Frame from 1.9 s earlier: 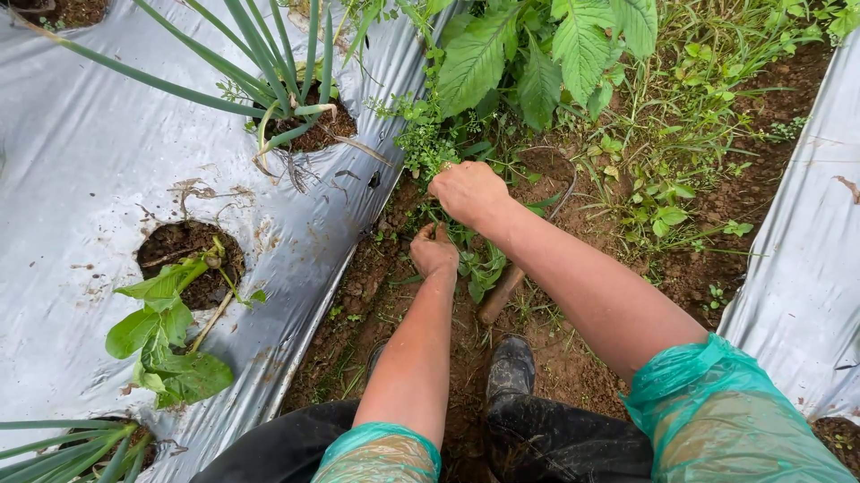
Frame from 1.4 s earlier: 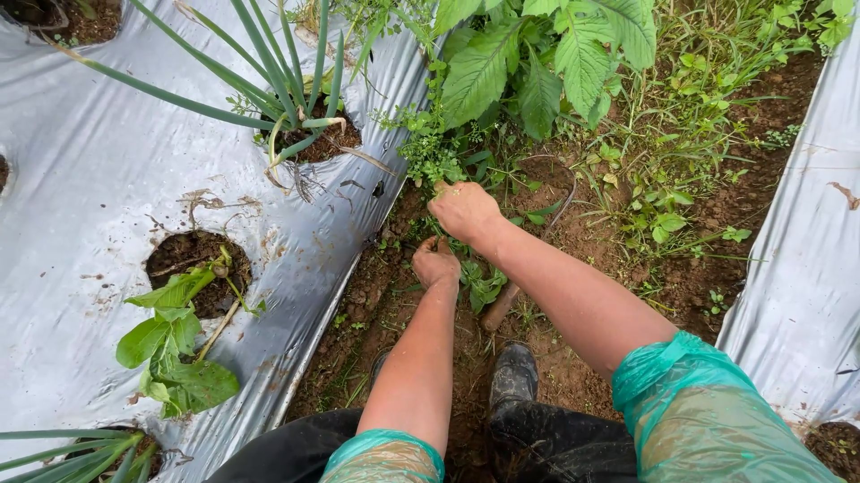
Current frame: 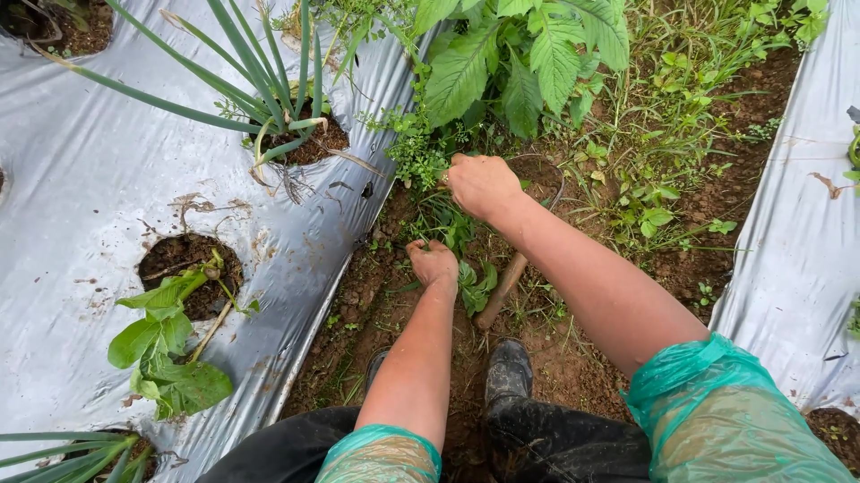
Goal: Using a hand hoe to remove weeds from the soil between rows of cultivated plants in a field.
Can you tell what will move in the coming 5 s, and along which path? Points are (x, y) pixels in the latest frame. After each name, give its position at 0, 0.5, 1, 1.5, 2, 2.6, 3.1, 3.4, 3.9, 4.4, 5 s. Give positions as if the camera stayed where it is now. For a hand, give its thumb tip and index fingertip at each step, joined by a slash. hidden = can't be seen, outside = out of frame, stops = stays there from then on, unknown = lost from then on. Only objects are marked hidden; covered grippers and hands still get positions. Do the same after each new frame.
small knife with yellowish handle: (446, 176) (445, 196) (449, 205) (453, 197) (443, 206) (441, 205) (475, 195) (477, 190) (471, 198) (468, 187) (458, 191)
bunch of leafy weeds: (466, 262) (476, 258) (484, 244) (474, 253) (472, 264) (471, 273) (478, 270) (477, 263) (484, 254) (477, 259) (474, 267)
left hand: (434, 243)/(426, 246) (431, 233)/(428, 238) (434, 219)/(435, 225) (430, 228)/(430, 238) (429, 231)/(424, 240) (440, 249)/(439, 252) (466, 252)/(468, 255) (456, 240)/(446, 230) (452, 210)/(431, 222) (450, 217)/(435, 228) (451, 229)/(444, 238)
right hand: (459, 187)/(462, 189) (459, 200)/(454, 199) (457, 208)/(451, 205) (460, 201)/(452, 198) (451, 206)/(448, 205) (455, 201)/(453, 202) (485, 205)/(480, 198) (488, 198)/(483, 190) (480, 206)/(472, 203) (476, 190)/(472, 190) (467, 204)/(471, 206)

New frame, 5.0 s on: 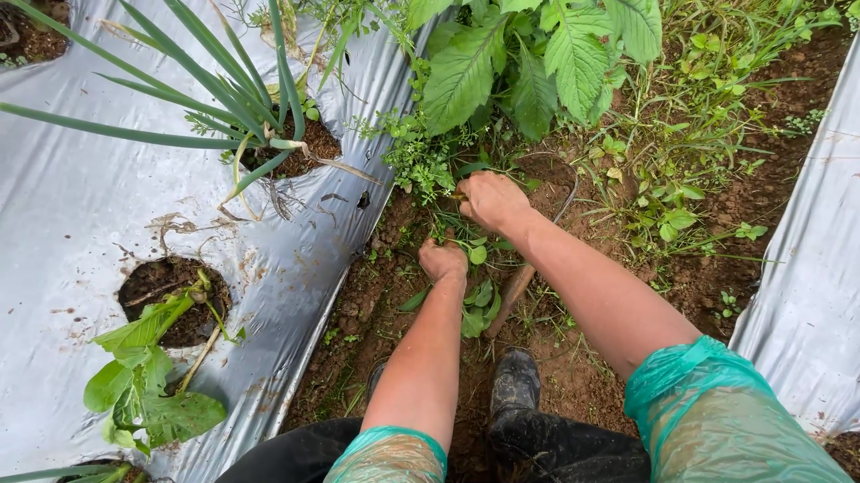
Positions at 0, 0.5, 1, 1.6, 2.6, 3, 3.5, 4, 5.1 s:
small knife with yellowish handle: (457, 196) (487, 196) (562, 205) (643, 226) (677, 235) (586, 190) (436, 156) (394, 155) (389, 113)
bunch of leafy weeds: (474, 275) (478, 276) (572, 265) (621, 286) (641, 246) stops
left hand: (451, 230)/(445, 239) (462, 235)/(458, 246) (547, 219)/(543, 229) (636, 262)/(616, 235) (576, 256)/(558, 219) (590, 244)/(578, 217) (455, 180)/(448, 164) (410, 185)/(390, 176) (397, 152)/(384, 141)
right hand: (466, 209)/(471, 211) (498, 208)/(496, 198) (553, 236)/(559, 219) (627, 242)/(643, 241) (684, 294)/(678, 252) (608, 260)/(584, 233) (453, 212)/(449, 181) (454, 194)/(440, 177) (426, 143)/(432, 150)

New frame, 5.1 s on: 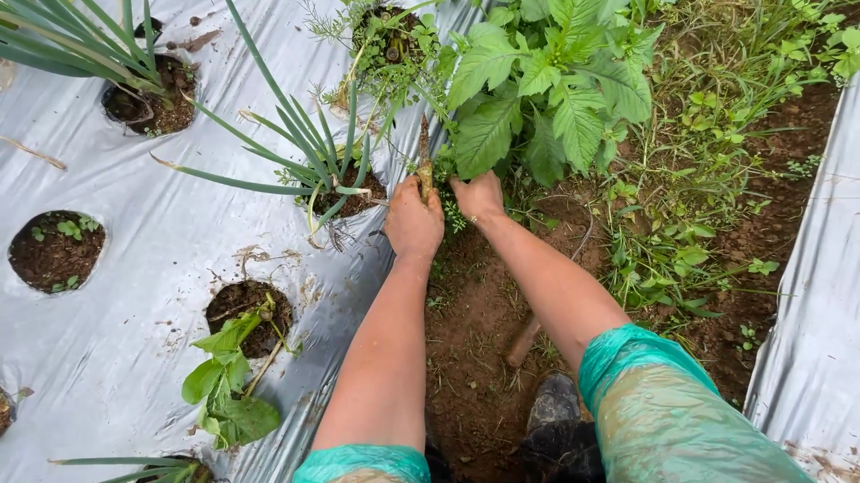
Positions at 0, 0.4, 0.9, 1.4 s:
small knife with yellowish handle: (425, 164) (425, 164) (428, 168) (460, 172)
left hand: (431, 195)/(420, 186) (429, 196)/(418, 185) (431, 199)/(421, 189) (467, 203)/(458, 196)
right hand: (455, 188)/(460, 194) (475, 184)/(485, 178) (475, 194)/(490, 187) (469, 186)/(474, 183)

